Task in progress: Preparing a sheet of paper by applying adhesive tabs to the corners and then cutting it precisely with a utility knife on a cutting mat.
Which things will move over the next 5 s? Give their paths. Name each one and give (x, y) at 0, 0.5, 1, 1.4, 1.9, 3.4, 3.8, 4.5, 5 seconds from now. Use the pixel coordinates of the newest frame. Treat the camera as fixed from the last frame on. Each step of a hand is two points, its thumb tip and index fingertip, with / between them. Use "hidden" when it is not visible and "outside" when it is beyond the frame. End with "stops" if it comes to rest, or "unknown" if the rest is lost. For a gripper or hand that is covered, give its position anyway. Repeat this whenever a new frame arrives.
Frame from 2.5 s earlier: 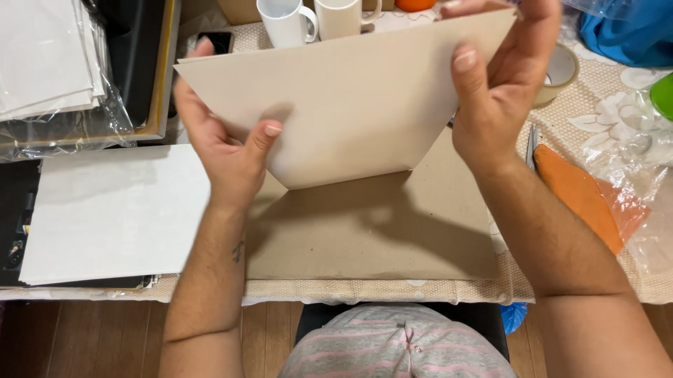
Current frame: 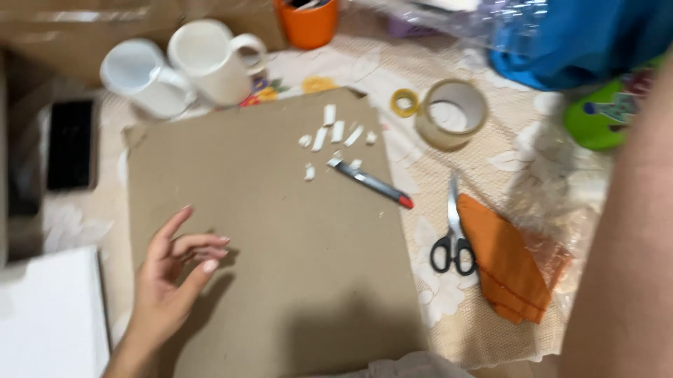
white sheet with faint ONE PIECE print: (47, 320) (47, 320) (11, 327) (187, 292) (272, 295) stops
curled white paper scrap: (305, 141) (305, 141) (305, 141) (305, 141) (305, 141) (279, 124) (279, 136) (276, 143) (269, 153)
curled white paper scrap: (371, 138) (371, 138) (371, 138) (371, 138) (371, 138) (371, 138) (371, 138) (362, 122) hidden
left hand: (210, 262)/(188, 212) (109, 358)/(38, 348) outside outside (312, 198)/(313, 184) (278, 145)/(277, 125) (266, 146)/(285, 149) (263, 138)/(271, 142) (264, 139)/(261, 151)

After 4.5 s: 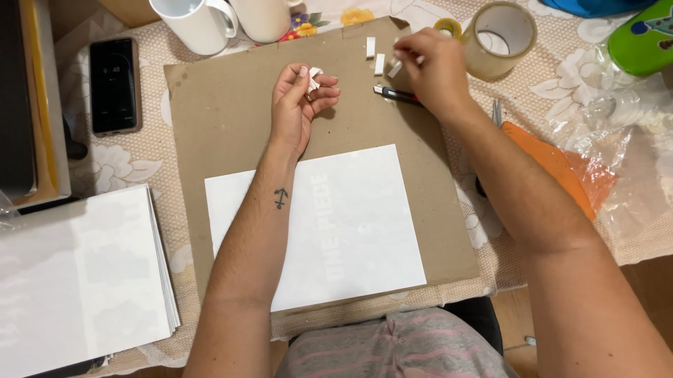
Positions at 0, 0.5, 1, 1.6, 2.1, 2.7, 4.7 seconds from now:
curled white paper scrap: (313, 79) (307, 89) (295, 88) (310, 80) (294, 91) (306, 82) hidden
white backing paper strip: (394, 68) (394, 68) (394, 68) (394, 68) (394, 68) (336, 76) hidden
left hand: (304, 69)/(311, 74) (306, 69)/(302, 83) (269, 61)/(301, 87) (297, 67)/(314, 54) (273, 62)/(297, 82) (291, 64)/(317, 53) (255, 70)/(306, 56)
right hand: (397, 51)/(394, 47) (393, 58)/(382, 67) (360, 68)/(363, 59) (329, 84)/(323, 75) (385, 52)/(388, 26) (353, 60)/(349, 62) outside/(659, 174)

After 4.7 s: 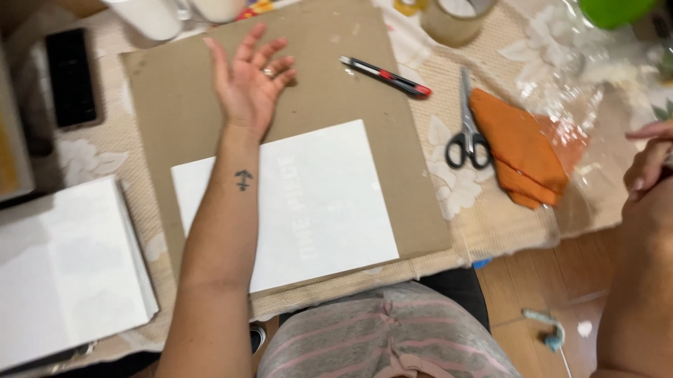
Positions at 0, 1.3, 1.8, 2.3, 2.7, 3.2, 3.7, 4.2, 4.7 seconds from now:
white sheet with faint ONE PIECE print: (286, 206) (286, 206) (279, 204) (276, 179) (277, 182) (287, 189) (291, 196) (262, 155) (317, 116)
black and red utility knife: (387, 77) (387, 77) (360, 92) (346, 98) (336, 104) (346, 103) (350, 102) (362, 98) (408, 86)
left hand: (208, 45)/(265, 28) (255, 270)/(219, 192) (263, 281)/(244, 214) (203, 239)/(161, 212) (178, 244)/(163, 232) (175, 240)/(179, 235) (172, 255)/(183, 244) (307, 227)/(281, 200) (250, 147)/(268, 129)

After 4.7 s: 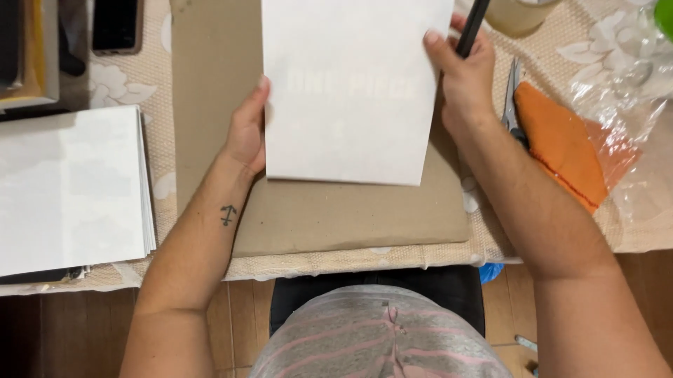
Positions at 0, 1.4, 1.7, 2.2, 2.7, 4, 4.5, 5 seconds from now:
white sheet with faint ONE PIECE print: (352, 79) (328, 91) stops
black and red utility knife: (475, 19) (391, 140) (395, 147) (399, 146) (397, 149) (399, 149) (399, 150) (403, 123)
left hand: (280, 94)/(300, 81) (285, 127)/(230, 79) (335, 165)/(342, 143) (328, 167)/(340, 151) (327, 167)/(340, 150) (328, 167)/(340, 150) (328, 168)/(339, 150) (331, 175)/(340, 149)
right hand: (427, 35)/(443, 20) (383, 154)/(380, 135) (388, 162)/(384, 147) (395, 161)/(390, 146) (394, 163)/(388, 149) (395, 162)/(389, 149) (396, 163)/(389, 150) (403, 137)/(399, 122)

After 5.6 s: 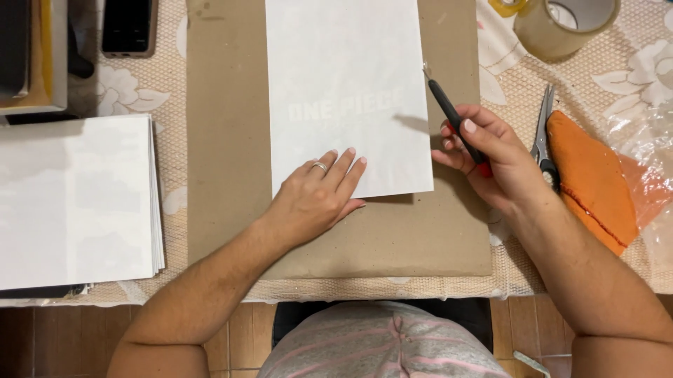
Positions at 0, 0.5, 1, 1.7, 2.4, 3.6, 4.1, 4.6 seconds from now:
white sheet with faint ONE PIECE print: (348, 89) (197, 35) (290, 66) (323, 71) (342, 98) (364, 123) stops
black and red utility knife: (459, 124) (512, 111) (531, 106) (500, 109) (528, 101) (451, 109) (436, 151) (429, 192)
left hand: (362, 201)/(363, 164) (33, 30)/(54, 90) (101, 47)/(117, 37) (153, 81)/(159, 66) (188, 87)/(190, 84) (348, 216)/(343, 213) (360, 178)/(366, 175) (359, 182)/(373, 170)
right hand: (466, 125)/(453, 116) (520, 121)/(513, 103) (537, 112)/(531, 100) (508, 114)/(501, 102) (539, 99)/(531, 81) (422, 83)/(426, 85) (434, 158)/(434, 140) (424, 203)/(420, 187)

